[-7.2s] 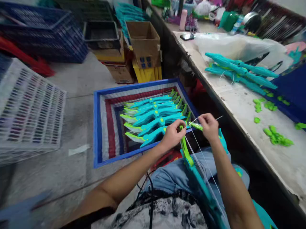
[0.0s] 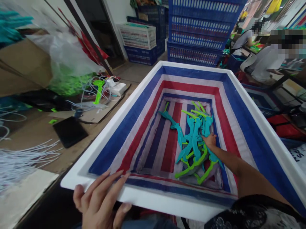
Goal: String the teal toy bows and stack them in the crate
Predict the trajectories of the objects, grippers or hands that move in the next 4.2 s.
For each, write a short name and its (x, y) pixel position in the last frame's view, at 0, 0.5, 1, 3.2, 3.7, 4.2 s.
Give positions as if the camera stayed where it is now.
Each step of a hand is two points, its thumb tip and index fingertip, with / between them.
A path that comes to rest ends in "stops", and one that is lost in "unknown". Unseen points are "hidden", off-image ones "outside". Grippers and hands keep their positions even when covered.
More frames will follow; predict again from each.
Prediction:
teal and green toy bow: (207, 129) hidden hidden hidden outside outside
left hand: (126, 199)/(128, 175) (126, 201)/(129, 175) (131, 205)/(130, 176) unknown

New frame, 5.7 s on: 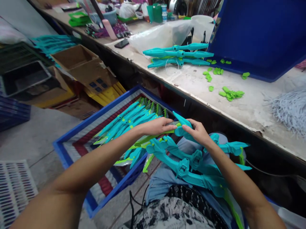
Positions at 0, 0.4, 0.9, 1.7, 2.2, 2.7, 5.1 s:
teal and green toy bow: (213, 141) (213, 143) (217, 150) (205, 148) stops
teal and green toy bow: (197, 159) (197, 159) (197, 159) (196, 170) (191, 171) (190, 172) (203, 157)
teal and green toy bow: (183, 169) (183, 169) (183, 169) (182, 171) (185, 174) (185, 176) (202, 170)
left hand: (178, 129)/(169, 133) (179, 123)/(173, 124) (167, 130)/(163, 133) (147, 157)/(144, 158) (143, 152)/(142, 150) (140, 150)/(134, 143) (235, 195)/(237, 173)
right hand: (181, 127)/(179, 124) (183, 129)/(185, 117) (195, 141)/(196, 136) (162, 143)/(163, 142) (161, 145)/(161, 141) (162, 145)/(162, 140) (209, 187)/(206, 176)

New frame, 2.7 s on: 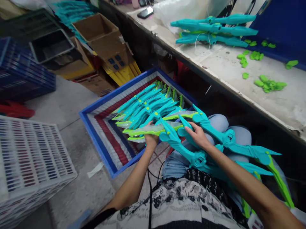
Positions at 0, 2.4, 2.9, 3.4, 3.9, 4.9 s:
teal and green toy bow: (228, 138) (228, 138) (225, 127) (238, 133) (232, 131) (235, 133)
teal and green toy bow: (215, 156) (225, 146) (219, 148) (221, 156) stops
teal and green toy bow: (199, 160) (218, 158) (212, 164) (212, 176) stops
small green plastic cap: hidden hidden hidden hidden (267, 97) (240, 132)
left hand: (159, 128)/(154, 121) (255, 185)/(261, 166) (219, 154)/(222, 143) (234, 139)/(238, 127) (235, 128)/(230, 126) (244, 130)/(238, 132)
right hand: (185, 126)/(184, 123) (230, 173)/(227, 163) (234, 139)/(235, 126) (263, 106)/(255, 104) (267, 99)/(265, 93) (238, 137)/(237, 134)

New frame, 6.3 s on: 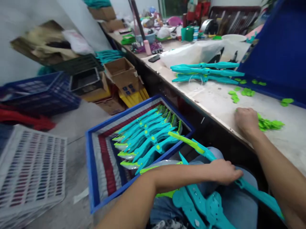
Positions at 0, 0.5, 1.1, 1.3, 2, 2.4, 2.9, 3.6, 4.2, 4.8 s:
teal and green toy bow: (234, 178) (233, 179) (234, 180) (235, 181) (240, 185) (239, 188) (238, 188) (238, 188) (236, 187) (226, 175)
small green plastic cap: hidden (272, 150) (278, 156) (288, 159) (274, 183) (249, 193) (245, 193) (243, 194) (241, 193) (237, 185)
left hand: (235, 179)/(236, 176) (236, 184)/(231, 177) (240, 180)/(238, 177) (242, 181)/(240, 178) (248, 185)/(240, 182) (251, 187)/(241, 183) (248, 190)/(238, 183) (249, 195)/(237, 182) (245, 196)/(238, 183) (228, 190)/(241, 176)
right hand: (238, 112)/(236, 113) (279, 148)/(271, 149) (271, 153)/(274, 152) (281, 157)/(289, 155) (266, 183)/(268, 176) (241, 195)/(240, 189) (236, 191)/(244, 185) (235, 192)/(243, 186) (230, 190)/(244, 173) outside

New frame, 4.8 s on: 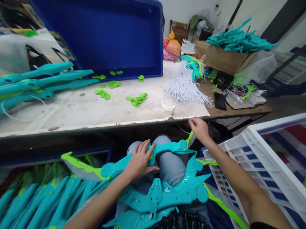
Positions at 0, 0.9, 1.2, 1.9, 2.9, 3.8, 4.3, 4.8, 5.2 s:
teal and green toy bow: (151, 153) (145, 152) (144, 150) (145, 149) (148, 147) (167, 143) (167, 144) (167, 147) (163, 149)
small green plastic cap: (151, 155) (149, 148) (148, 145) (148, 145) (148, 145) hidden hidden hidden hidden
white bowstring: (184, 129) (209, 127) (207, 130) (206, 130) hidden (114, 178) (118, 163) (120, 165) (107, 179)
left hand: (155, 162)/(154, 143) (164, 144)/(163, 140) (197, 152)/(199, 153) (207, 151)/(208, 151) unknown
right hand: (189, 122)/(187, 123) (211, 140)/(211, 141) (213, 148)/(212, 149) (210, 148)/(209, 149) (209, 142)/(211, 133) (140, 149)/(129, 146) (140, 152)/(130, 149) (141, 154)/(131, 151) (84, 162)/(76, 159)

